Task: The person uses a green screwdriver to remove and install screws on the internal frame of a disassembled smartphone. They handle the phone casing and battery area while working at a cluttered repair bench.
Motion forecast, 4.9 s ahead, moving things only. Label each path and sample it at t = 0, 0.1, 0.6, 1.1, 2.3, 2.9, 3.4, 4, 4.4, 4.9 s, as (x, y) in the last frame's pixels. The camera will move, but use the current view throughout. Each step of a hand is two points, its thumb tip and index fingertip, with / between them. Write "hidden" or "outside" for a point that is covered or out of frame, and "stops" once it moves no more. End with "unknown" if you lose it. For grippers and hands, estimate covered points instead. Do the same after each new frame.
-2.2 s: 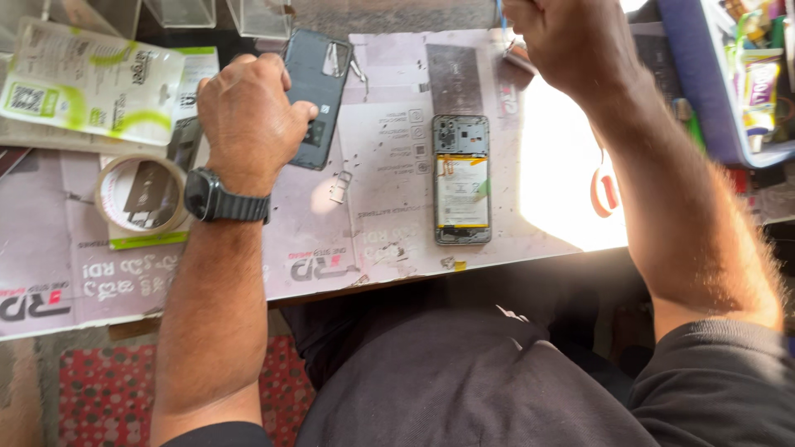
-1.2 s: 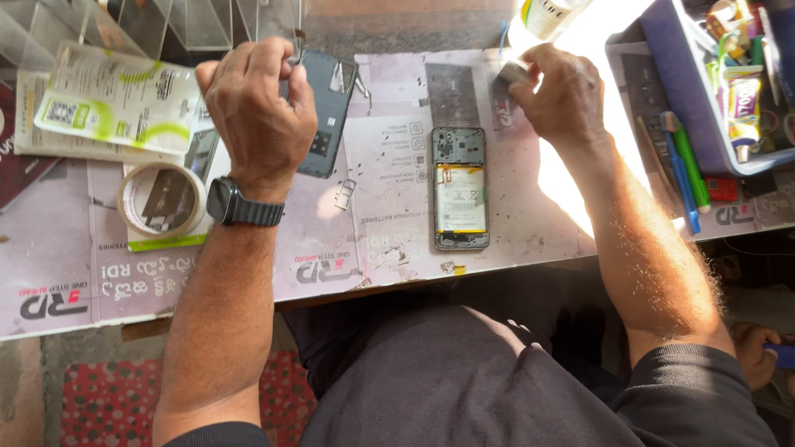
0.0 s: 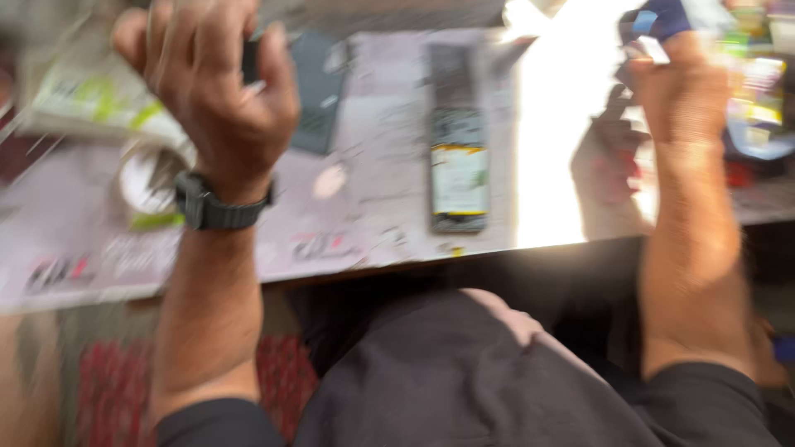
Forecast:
small black camera lens cover: (250, 60) (275, 186) (275, 186) (279, 194) (454, 162) (444, 146) stops
silver metal cylinder with blue wires: (648, 52) (658, 47) hidden hidden (633, 75) stops
left hand: (250, 39)/(248, 40) (179, 50)/(171, 53) (105, 208)/(86, 190) (244, 213)/(246, 177) (453, 139)/(454, 124) (427, 141)/(428, 127) (431, 149)/(431, 121) (436, 147)/(434, 122) stops
right hand: (639, 59)/(652, 47) (611, 68)/(625, 50) (462, 142)/(469, 124) (422, 183)/(425, 167) (467, 164)/(464, 119) (452, 132)/(448, 125) (444, 135)/(443, 126) (451, 143)/(447, 124) stops

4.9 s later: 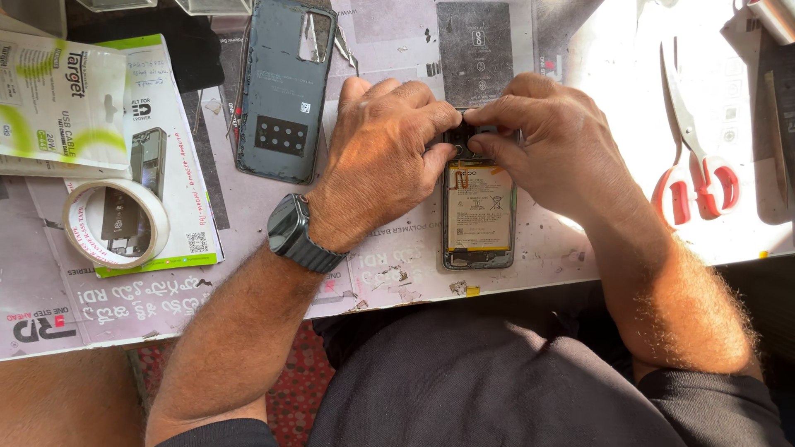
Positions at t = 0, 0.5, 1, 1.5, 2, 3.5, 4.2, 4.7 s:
left hand: (455, 149)/(457, 120) (455, 152)/(458, 119) (455, 152)/(460, 116) (457, 153)/(455, 128) (414, 99)/(422, 94) (442, 153)/(436, 151) (436, 132)/(443, 118) (278, 116)/(254, 92)
right hand: (475, 143)/(472, 119) (483, 145)/(478, 120) (481, 152)/(481, 123) (478, 152)/(480, 121) (512, 117)/(511, 104) (492, 177)/(486, 161) (530, 181)/(528, 171) (533, 181)/(534, 167)

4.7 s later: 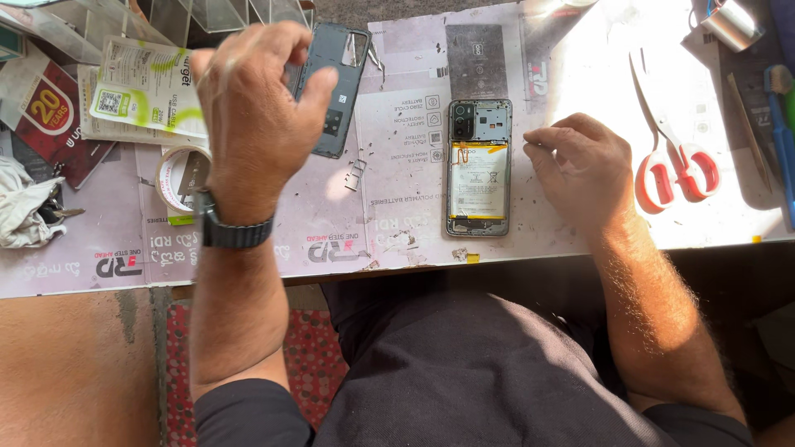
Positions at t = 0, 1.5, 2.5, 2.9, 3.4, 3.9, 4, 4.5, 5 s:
dark gray phone back cover: (335, 87) (297, 88) (314, 137) (331, 139) (347, 147) (256, 133) (267, 127) (295, 114) (309, 88)
left hand: (325, 75)/(310, 53) (285, 74)/(286, 79) (287, 133)/(337, 111) (279, 118)/(356, 119) (287, 127)/(365, 108) (189, 119)/(268, 97) (219, 112)/(260, 85) (286, 98)/(268, 77) (343, 108)/(315, 81)
right hand: (531, 146)/(530, 133) (565, 125)/(568, 127) (539, 168)/(544, 161) (588, 159)/(601, 145) (554, 176)/(567, 167) (500, 172)/(508, 167) (504, 159)/(514, 156) (507, 165)/(510, 159) (533, 206)/(541, 194)

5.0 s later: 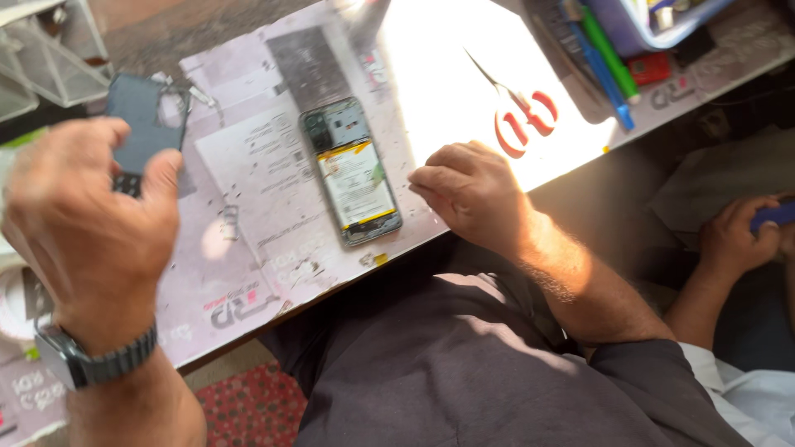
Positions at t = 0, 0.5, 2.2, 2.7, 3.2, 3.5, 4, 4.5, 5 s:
thin green screwdriver: hidden hidden hidden (348, 131) (226, 157) (273, 97) hidden hidden hidden
left hand: (176, 167)/(125, 150) (284, 196)/(252, 168) (220, 178)/(206, 213) (119, 191)/(122, 222) (96, 196)/(75, 197) (115, 196)/(94, 201) (143, 179)/(146, 217) (136, 177)/(134, 201) (122, 191)/(113, 204)
right hand: (411, 193)/(412, 179) (486, 140)/(510, 99) unknown

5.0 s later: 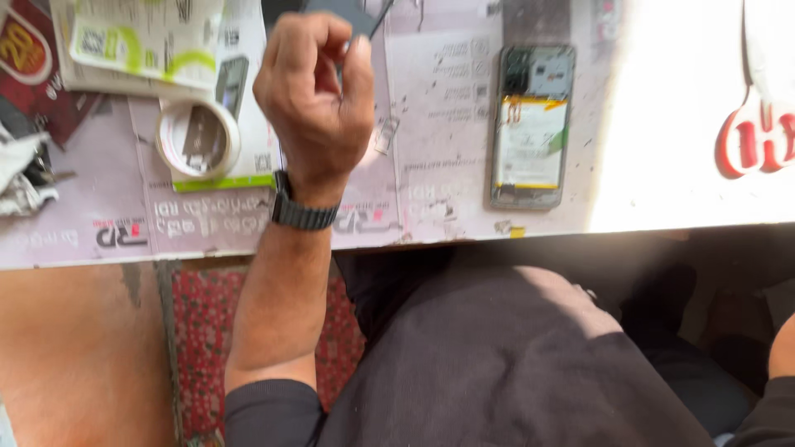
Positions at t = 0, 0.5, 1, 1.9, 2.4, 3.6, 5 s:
thin green screwdriver: hidden hidden hidden (496, 7) (504, 8) (511, 2) (508, 36)
left hand: (357, 26)/(346, 38) (369, 28)/(358, 32) (358, 31)/(351, 39) (365, 32)/(354, 37) (414, 64)/(414, 52) (406, 41)/(398, 49) (439, 66)/(429, 72)
right hand: (646, 115)/(645, 116) (575, 106)/(567, 115) (597, 76)/(582, 96) (482, 12)/outside (490, 13)/outside (493, 24)/outside (498, 43)/(525, 27)

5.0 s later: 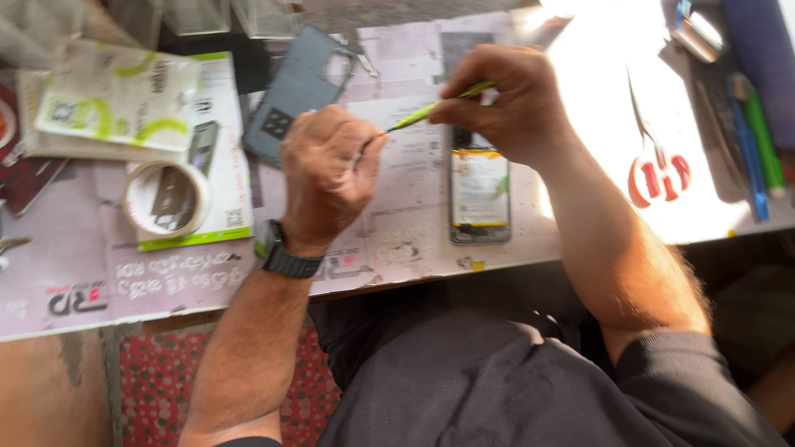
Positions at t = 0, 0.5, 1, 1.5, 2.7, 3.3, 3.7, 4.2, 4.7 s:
thin green screwdriver: (435, 108) (683, 211) (705, 168) outside outside outside (779, 213) (638, 209) (633, 217)
left hand: (381, 135)/(374, 141) (397, 137)/(382, 148) (407, 135)/(388, 146) (408, 137)/(391, 146) (404, 183)/(390, 182) (418, 203)/(393, 230) (391, 190)/(372, 212) (611, 217)/(616, 199) (617, 204)/(623, 201)
right hand: (428, 114)/(447, 101) (723, 199)/(696, 201) (648, 182)/(711, 154) outside outside outside (763, 225)/(782, 218) (643, 226)/(644, 218) (628, 229)/(630, 217)

